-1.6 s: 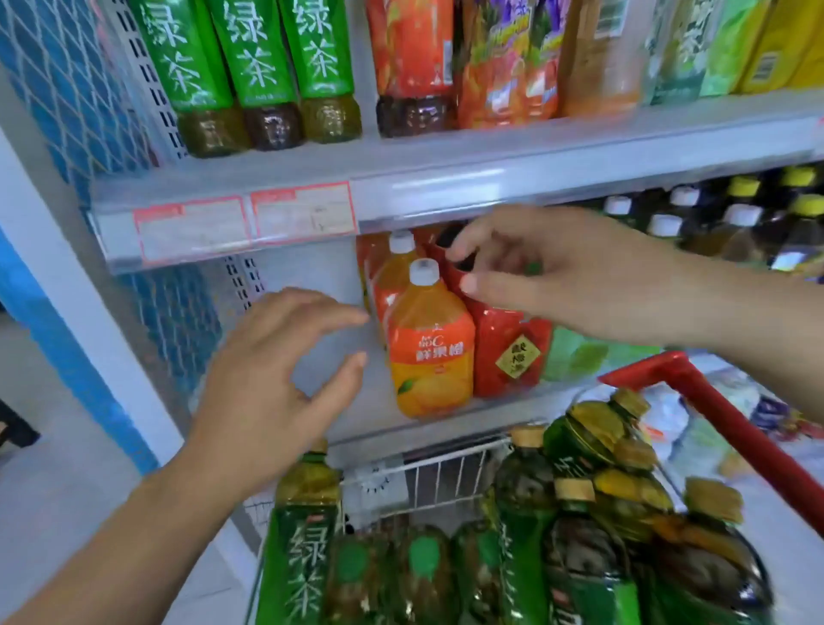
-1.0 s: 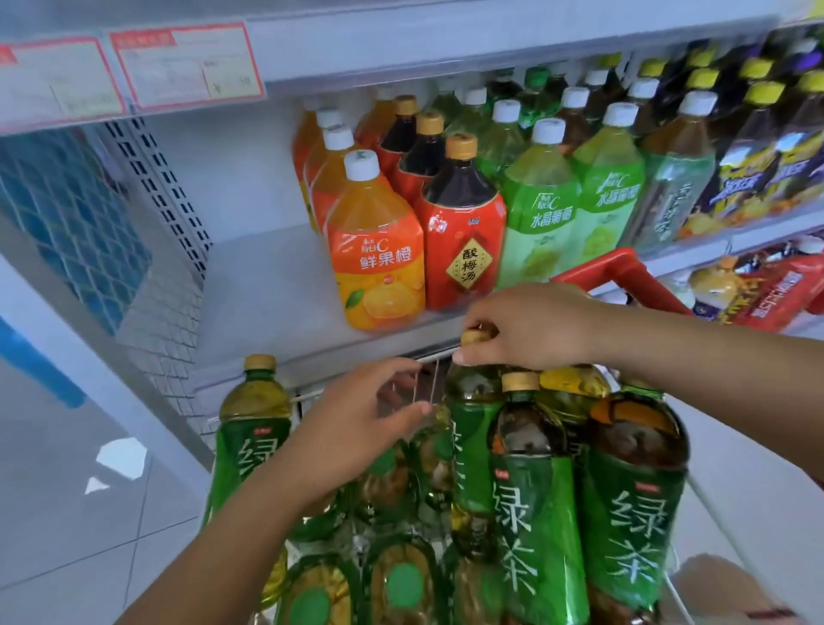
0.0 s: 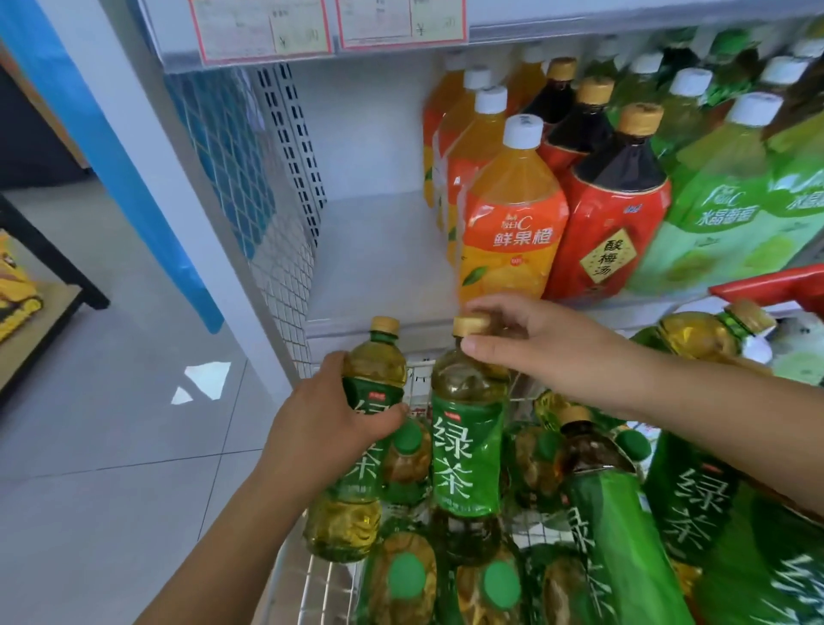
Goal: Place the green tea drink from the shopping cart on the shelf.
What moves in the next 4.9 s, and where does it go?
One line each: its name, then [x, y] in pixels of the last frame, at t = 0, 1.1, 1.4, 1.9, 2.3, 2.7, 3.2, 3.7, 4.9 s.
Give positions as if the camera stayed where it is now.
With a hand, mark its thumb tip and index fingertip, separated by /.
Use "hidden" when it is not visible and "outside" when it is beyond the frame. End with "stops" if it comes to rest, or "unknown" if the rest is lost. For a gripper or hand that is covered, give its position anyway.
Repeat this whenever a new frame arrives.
yellow-capped green tea bottle: [469, 445] hidden hidden outside outside outside stops
yellow-capped green tea bottle: [360, 438] hidden hidden hidden outside outside hidden outside hidden
left hand: [411, 407]/[367, 372] outside outside outside outside outside unknown

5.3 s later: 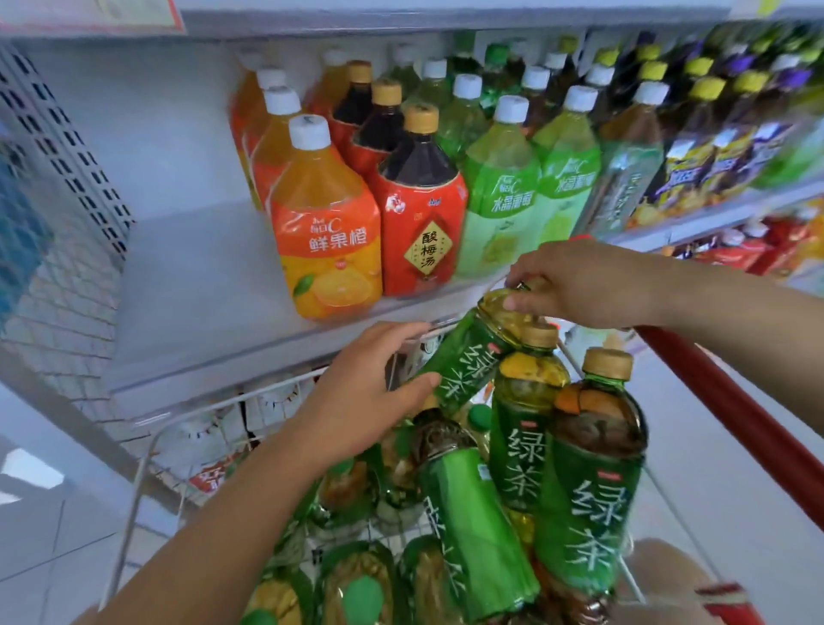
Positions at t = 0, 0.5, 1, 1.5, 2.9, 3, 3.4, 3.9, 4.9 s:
yellow-capped green tea bottle: [474, 350] [413, 342] [251, 322] [255, 362] outside outside outside outside outside
yellow-capped dark green tea bottle: [474, 522] [474, 522] [463, 545] [413, 395] outside outside outside outside outside
left hand: [439, 374]/[435, 318] [449, 373]/[416, 284] [275, 338]/[263, 288] [288, 356]/[269, 302] unknown
right hand: [500, 302]/[504, 281] [388, 300]/[366, 270] [397, 540]/[422, 451] [393, 395]/[386, 347] outside outside outside outside unknown

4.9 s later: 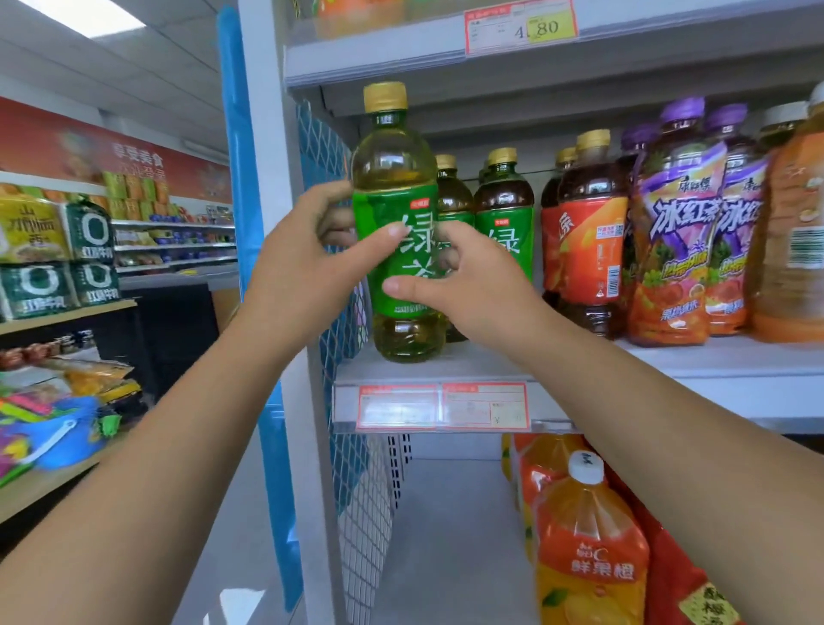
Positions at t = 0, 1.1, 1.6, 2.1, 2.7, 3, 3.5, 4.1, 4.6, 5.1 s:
yellow-capped green tea bottle: outside outside outside outside outside outside outside [417, 414] [392, 377] [393, 379]
yellow-capped dark green tea bottle: outside outside outside outside outside outside outside [681, 293] [468, 220] [443, 250]
left hand: [399, 231]/[375, 195] [316, 308]/[268, 258] outside outside outside outside outside [432, 373]/[420, 340] [411, 336]/[406, 315] [403, 329]/[395, 316]
right hand: [381, 282]/[407, 237] [416, 271]/[431, 253] outside outside outside outside/[725, 624] outside [641, 366]/[660, 272] [440, 253]/[475, 185] [420, 277]/[466, 247]

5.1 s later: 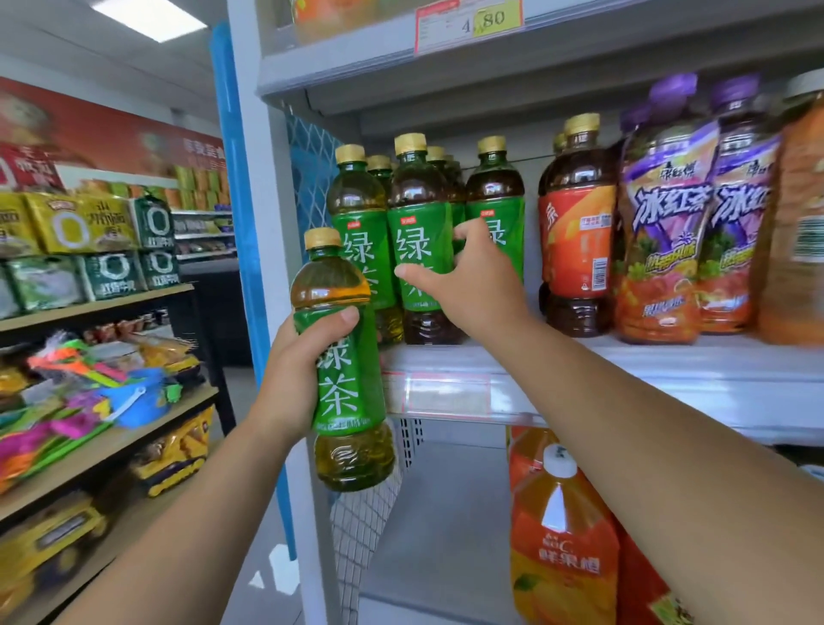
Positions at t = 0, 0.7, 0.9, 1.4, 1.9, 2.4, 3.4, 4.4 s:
yellow-capped green tea bottle: [339, 365] [427, 286] [470, 204] [493, 238] [493, 245] hidden hidden hidden
large green-capped plum green tea bottle: hidden hidden hidden hidden hidden outside outside [416, 440]
left hand: [357, 319]/[364, 306] [462, 246]/[439, 229] [426, 273]/[423, 250] [436, 365]/[417, 354] [407, 387]/[392, 344] outside outside [319, 484]/[301, 447]
right hand: [395, 268]/[449, 238] [414, 342]/[434, 271] [453, 278]/[480, 208] [469, 271]/[507, 237] [517, 332]/[523, 296] outside outside/[394, 539] [412, 473]/[448, 440]

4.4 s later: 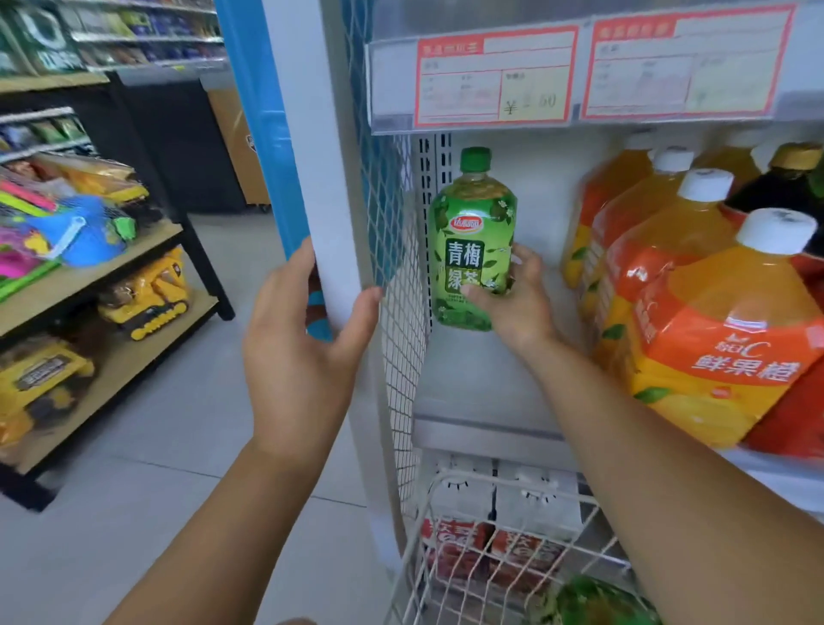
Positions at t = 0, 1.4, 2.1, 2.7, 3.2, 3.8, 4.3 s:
large green-capped plum green tea bottle: [472, 247] [454, 213] stops
large green-capped plum green tea bottle: [586, 603] [586, 603] outside [564, 456] [525, 284] [527, 228] [530, 212]
left hand: [370, 284]/[333, 232] [361, 325]/[301, 267] [554, 621]/[594, 537] [582, 538]/[563, 383] [371, 271]/[296, 199] [359, 262]/[326, 230] [358, 245]/[326, 246]
right hand: [462, 290]/[505, 251] [480, 339]/[473, 306] outside/[607, 619] outside/[621, 381] [504, 328]/[551, 264] [517, 254]/[557, 235] [522, 239]/[566, 227]

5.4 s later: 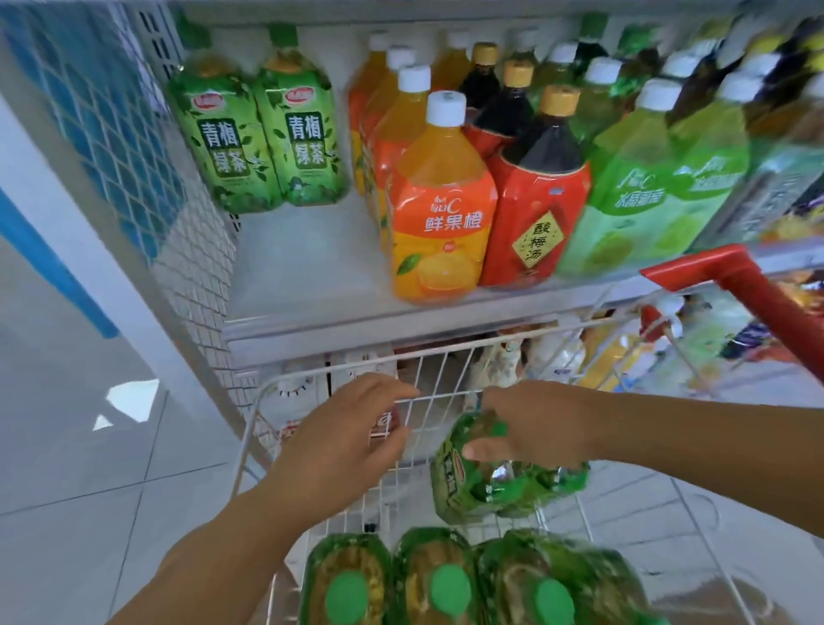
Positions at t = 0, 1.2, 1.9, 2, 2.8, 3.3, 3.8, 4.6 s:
large green-capped plum green tea bottle: [474, 470] [233, 186] [208, 157] stops
large green-capped plum green tea bottle: [551, 483] [551, 483] [551, 483] [551, 483] [551, 483] [524, 464] [419, 427] [275, 185]
left hand: [409, 425]/[427, 389] [123, 208]/[13, 139] [87, 197]/[24, 157] [87, 198]/[24, 158] [331, 339]/[322, 300] [442, 439]/[453, 405] [442, 467]/[430, 358] [86, 225]/outside
right hand: [466, 448]/[488, 416] [256, 258]/[290, 159] [212, 187]/[263, 146] [210, 184]/[260, 144] [399, 324]/[391, 318] [531, 446]/[555, 419] [437, 376]/[414, 307] [284, 227]/[329, 161]

